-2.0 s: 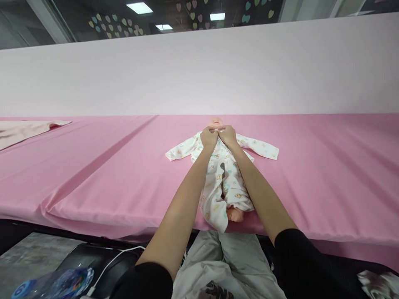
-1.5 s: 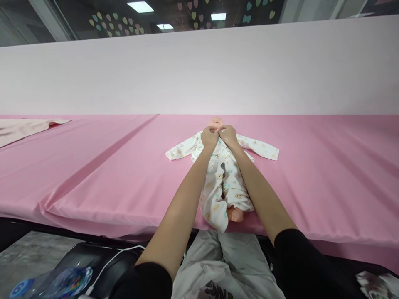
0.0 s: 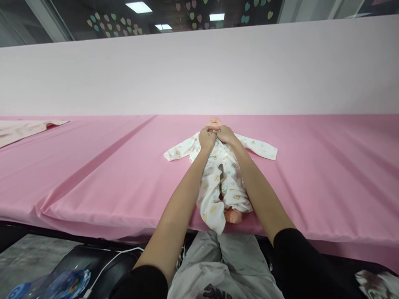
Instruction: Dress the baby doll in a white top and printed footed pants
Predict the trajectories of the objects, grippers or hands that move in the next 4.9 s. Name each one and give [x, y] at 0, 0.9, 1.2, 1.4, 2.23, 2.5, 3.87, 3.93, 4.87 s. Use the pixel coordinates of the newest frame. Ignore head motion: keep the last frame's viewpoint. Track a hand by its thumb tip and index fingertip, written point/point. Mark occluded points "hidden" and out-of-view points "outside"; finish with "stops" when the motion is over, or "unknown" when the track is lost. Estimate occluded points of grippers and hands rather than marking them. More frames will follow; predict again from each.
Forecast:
left hand: [211, 134]/[215, 129] [214, 140]/[216, 139] [213, 139]/[214, 138] [213, 138]/[213, 137] [213, 139]/[213, 138] [212, 139]/[212, 139] [212, 140]/[210, 137] [212, 140]/[210, 137] [211, 139]/[207, 137]
right hand: [218, 134]/[213, 135] [221, 139]/[219, 139] [222, 138]/[220, 138] [220, 139]/[218, 138] [220, 140]/[217, 140] [218, 142]/[216, 141] stops

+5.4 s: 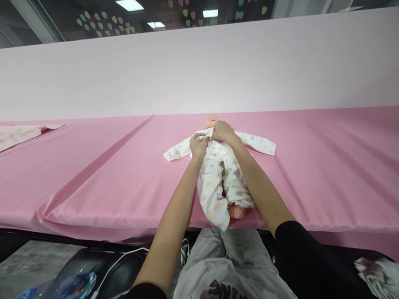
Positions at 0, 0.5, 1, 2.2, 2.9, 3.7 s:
left hand: [209, 138]/[205, 136] [210, 137]/[207, 136] [211, 138]/[210, 140] [215, 141]/[215, 142] [221, 145]/[224, 145] [222, 145]/[223, 143]
right hand: [217, 139]/[214, 137] [214, 138]/[220, 135] [215, 137]/[221, 134] [230, 148]/[230, 150] [226, 147]/[225, 147] [226, 151]/[221, 150]

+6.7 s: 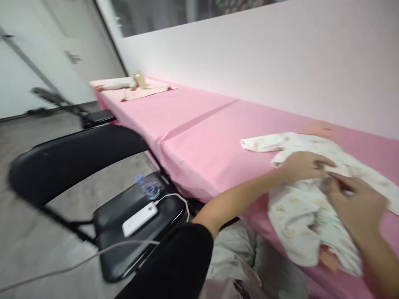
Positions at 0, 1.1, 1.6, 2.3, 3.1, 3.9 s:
white printed baby top: [318, 159] [339, 162] [336, 159] [338, 159] [348, 161] [344, 162]
left hand: [324, 171]/[336, 171] [325, 159]/[320, 158] [325, 163]/[319, 165] [329, 164]/[323, 163] [319, 163]/[304, 162] [277, 167]/[278, 168]

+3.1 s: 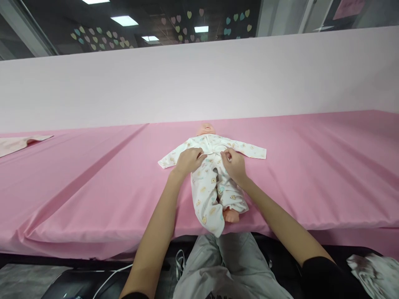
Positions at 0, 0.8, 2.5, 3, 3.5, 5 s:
left hand: [207, 155]/[200, 160] [189, 172]/[190, 172] unknown
right hand: [221, 153]/[223, 159] [209, 166]/[203, 162] [198, 185]/[197, 188] [198, 185]/[198, 188] [221, 148]/[215, 139] [212, 135]/[210, 136]

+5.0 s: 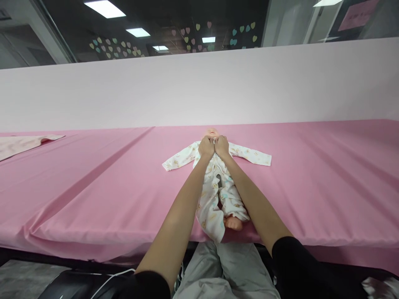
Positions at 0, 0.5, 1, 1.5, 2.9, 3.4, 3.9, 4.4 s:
left hand: [210, 139]/[212, 140] [210, 139]/[213, 139] [205, 141]/[209, 143] [210, 150]/[212, 151] [210, 148]/[212, 159] [213, 157]/[214, 161] [212, 156]/[212, 160] [211, 154]/[213, 158]
right hand: [217, 139]/[215, 140] [216, 140]/[214, 141] [218, 143]/[212, 142] [217, 151]/[215, 151] [215, 152]/[214, 153] [220, 160]/[218, 159] stops

